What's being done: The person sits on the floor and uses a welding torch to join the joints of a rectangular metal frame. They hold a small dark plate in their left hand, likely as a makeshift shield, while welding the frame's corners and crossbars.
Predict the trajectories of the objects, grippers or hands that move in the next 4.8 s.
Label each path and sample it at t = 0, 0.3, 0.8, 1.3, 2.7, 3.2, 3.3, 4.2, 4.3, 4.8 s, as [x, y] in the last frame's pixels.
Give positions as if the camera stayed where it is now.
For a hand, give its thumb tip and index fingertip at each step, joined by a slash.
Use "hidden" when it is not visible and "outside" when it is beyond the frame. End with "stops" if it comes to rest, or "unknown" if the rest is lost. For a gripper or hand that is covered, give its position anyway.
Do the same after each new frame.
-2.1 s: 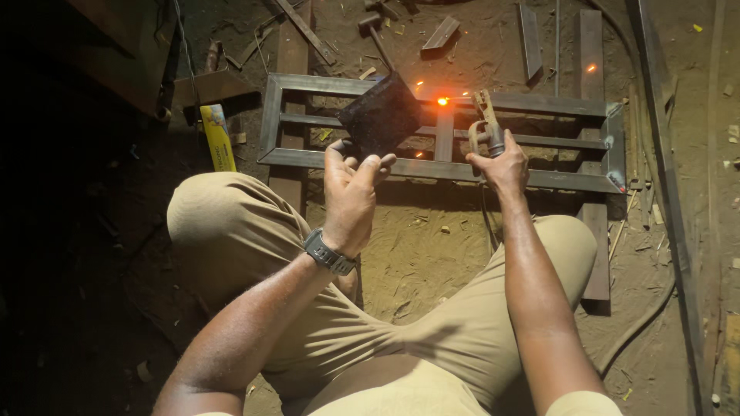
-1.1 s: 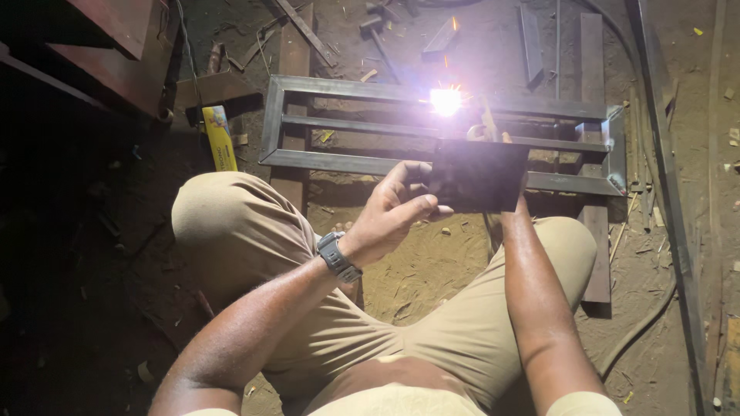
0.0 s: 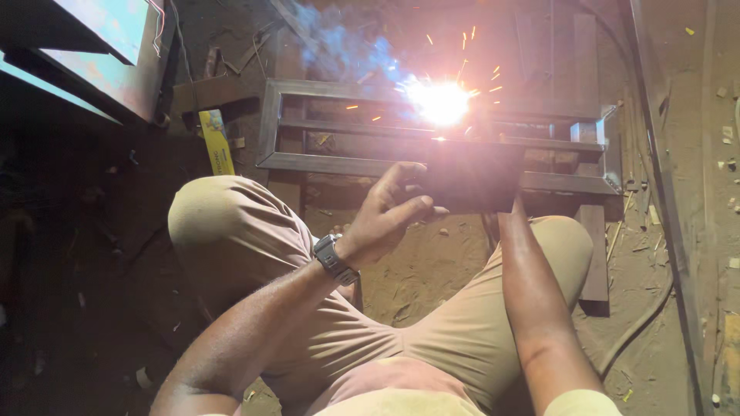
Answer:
dark rectangular welding glass: [474, 178] [475, 180] [472, 180] [479, 175] [472, 178] [474, 179] [474, 179] [375, 132] [376, 133] [405, 140]
left hand: [426, 202]/[429, 172] [426, 203]/[430, 174] [425, 203]/[428, 174] [429, 200]/[431, 171] [422, 204]/[424, 177] [426, 204]/[428, 175] [426, 205]/[428, 175] [370, 173]/[354, 152] [372, 174]/[355, 152] [389, 182]/[379, 156]
right hand: [461, 162]/[495, 139] [462, 162]/[496, 139] [462, 162]/[497, 140] [466, 157]/[503, 136] [471, 161]/[502, 142] stops

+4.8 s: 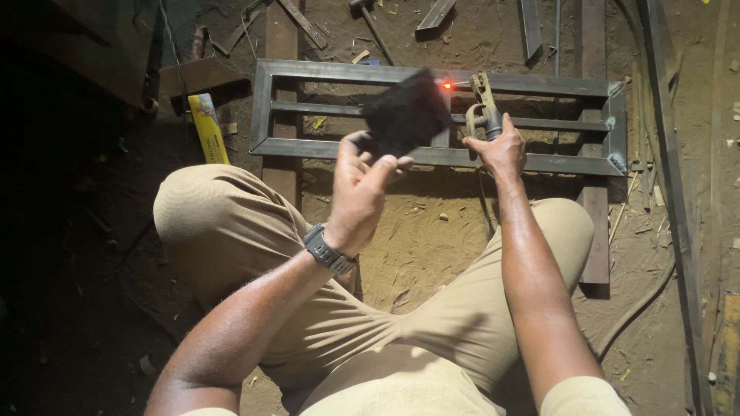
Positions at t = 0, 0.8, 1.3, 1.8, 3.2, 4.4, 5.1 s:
dark rectangular welding glass: [407, 113] [482, 168] [480, 166] [440, 138] [479, 156] [491, 164] [446, 127]
welding electrode holder: [487, 107] [483, 114] [486, 111] [486, 117] [491, 114] [493, 115] [498, 124]
left hand: [391, 159]/[379, 132] [431, 195]/[432, 166] [429, 193]/[433, 166] [390, 158]/[394, 134] [431, 172]/[432, 154] [441, 183]/[443, 164] [419, 165]/[414, 145]
right hand: [466, 142]/[510, 114] [480, 136]/[494, 126] [482, 132]/[491, 125] [470, 148]/[506, 126] [489, 162]/[520, 132] [480, 156]/[508, 130] [480, 161]/[518, 132]

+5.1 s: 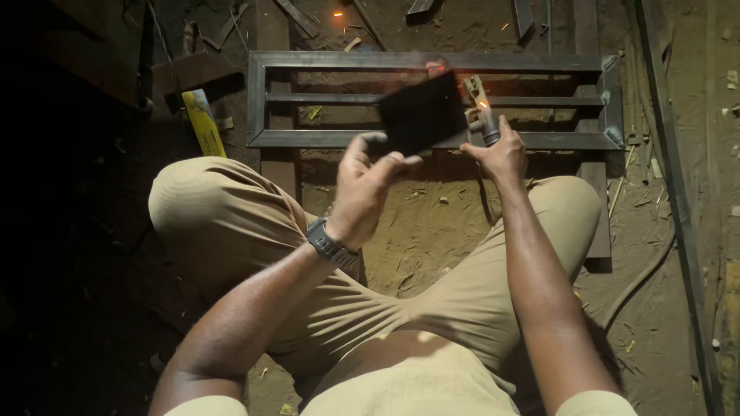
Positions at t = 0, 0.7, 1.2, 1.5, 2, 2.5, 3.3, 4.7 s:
dark rectangular welding glass: [422, 113] [392, 99] [473, 149] [472, 148] [458, 132] [426, 123] [387, 99] [470, 151]
welding electrode holder: [482, 110] [482, 117] [475, 102] [474, 99] [458, 75] [470, 105] [474, 122] [472, 111]
left hand: [396, 154]/[391, 134] [379, 144]/[371, 126] [425, 178]/[425, 161] [424, 178]/[425, 160] [415, 166]/[416, 145] [399, 160]/[395, 146] [376, 140]/[366, 121] [426, 181]/[427, 161]
right hand: [466, 148]/[504, 116] [463, 156]/[506, 122] [468, 138]/[496, 116] [471, 133]/[493, 114] [467, 107]/[476, 94] [460, 135]/[492, 108] [456, 156]/[498, 127] [452, 149]/[489, 116]

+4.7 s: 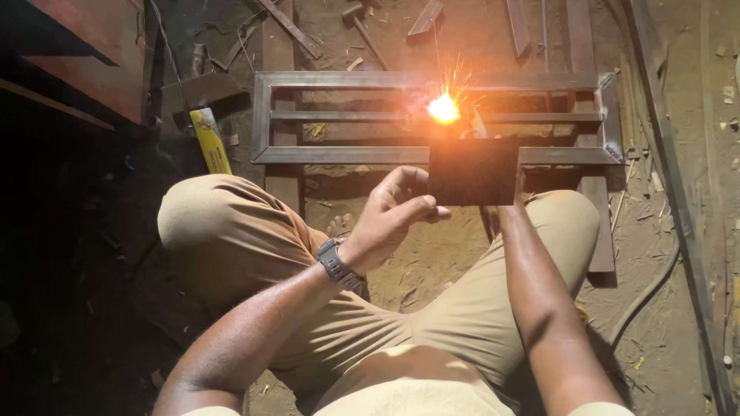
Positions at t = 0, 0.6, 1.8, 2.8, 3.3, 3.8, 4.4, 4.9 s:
dark rectangular welding glass: [473, 172] [412, 130] [461, 166] [394, 125] [378, 123] [443, 157] stops
welding electrode holder: [478, 127] [477, 126] [472, 123] [466, 133] [460, 133] [449, 115] hidden hidden
left hand: [429, 200]/[431, 180] [394, 169]/[387, 154] [420, 194]/[421, 173] [376, 168]/[368, 149] [368, 164]/[358, 148] [405, 190]/[403, 170] stops
right hand: [457, 164]/[494, 132] [461, 163]/[502, 132] [472, 155]/[479, 142] [449, 168]/[490, 137] [446, 171]/[484, 135] [444, 149]/[464, 132] [436, 139]/[450, 120] [439, 137]/[454, 128]

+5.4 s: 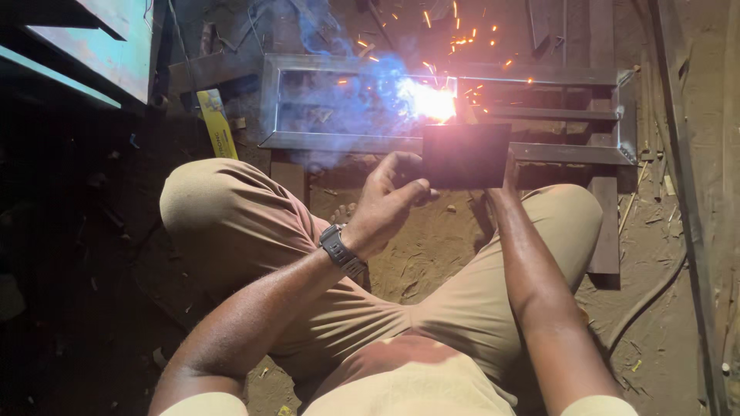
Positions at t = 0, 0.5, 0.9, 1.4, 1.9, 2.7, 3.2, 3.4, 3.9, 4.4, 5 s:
dark rectangular welding glass: [465, 156] [463, 156] [427, 129] [392, 113] [456, 162] [453, 164] [428, 137] [410, 130] [415, 145] [415, 143] [463, 201]
welding electrode holder: [468, 116] [467, 116] [475, 129] [467, 132] [462, 124] [474, 140] [481, 150] [485, 173] [496, 173] [487, 171] hidden
left hand: [424, 184]/[425, 164] [423, 183]/[424, 163] [401, 167]/[395, 149] [379, 155]/[369, 141] [417, 186]/[418, 167] [415, 188]/[418, 172] [402, 172]/[397, 155] [392, 173]/[384, 154] [397, 185]/[387, 167] [399, 185]/[386, 167] [432, 223]/[432, 199]
right hand: [462, 145]/[479, 129] [460, 151]/[485, 124] [457, 163]/[493, 131] [451, 170]/[491, 137] [460, 152]/[472, 146] [457, 156]/[465, 142] [462, 185]/[498, 161] [467, 204]/[506, 177] [475, 205]/[504, 186] [469, 206]/[506, 177] [483, 187]/[491, 181]

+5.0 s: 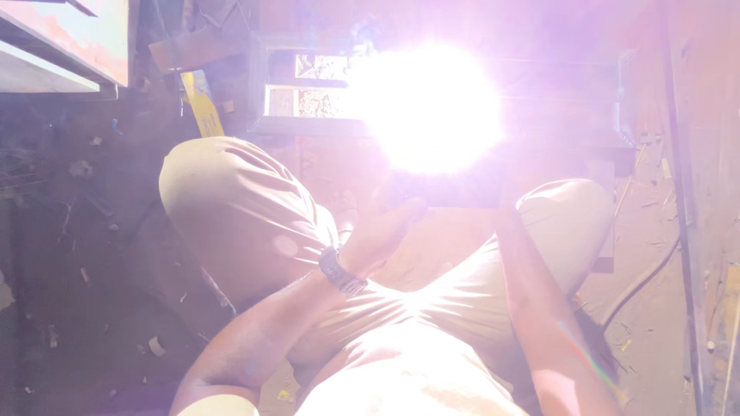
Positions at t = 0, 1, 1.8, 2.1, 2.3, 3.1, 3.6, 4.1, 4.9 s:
dark rectangular welding glass: [453, 179] [457, 173] [455, 172] [454, 173] [442, 163] [398, 137] [466, 187] stops
welding electrode holder: hidden [463, 135] [464, 130] [464, 128] [464, 127] [468, 155] [467, 150] hidden hidden
left hand: [422, 203]/[422, 178] [421, 201]/[419, 174] [418, 203]/[416, 177] [416, 202]/[415, 179] [409, 196]/[403, 174] [386, 181]/[371, 164] [426, 209]/[425, 189] [427, 212]/[426, 190] [425, 208]/[423, 185]
right hand: [474, 161]/[482, 154] [472, 162]/[477, 155] [466, 162]/[469, 151] [468, 169]/[474, 161] [460, 170]/[487, 148] [451, 189]/[483, 161] [467, 178]/[472, 166] stops

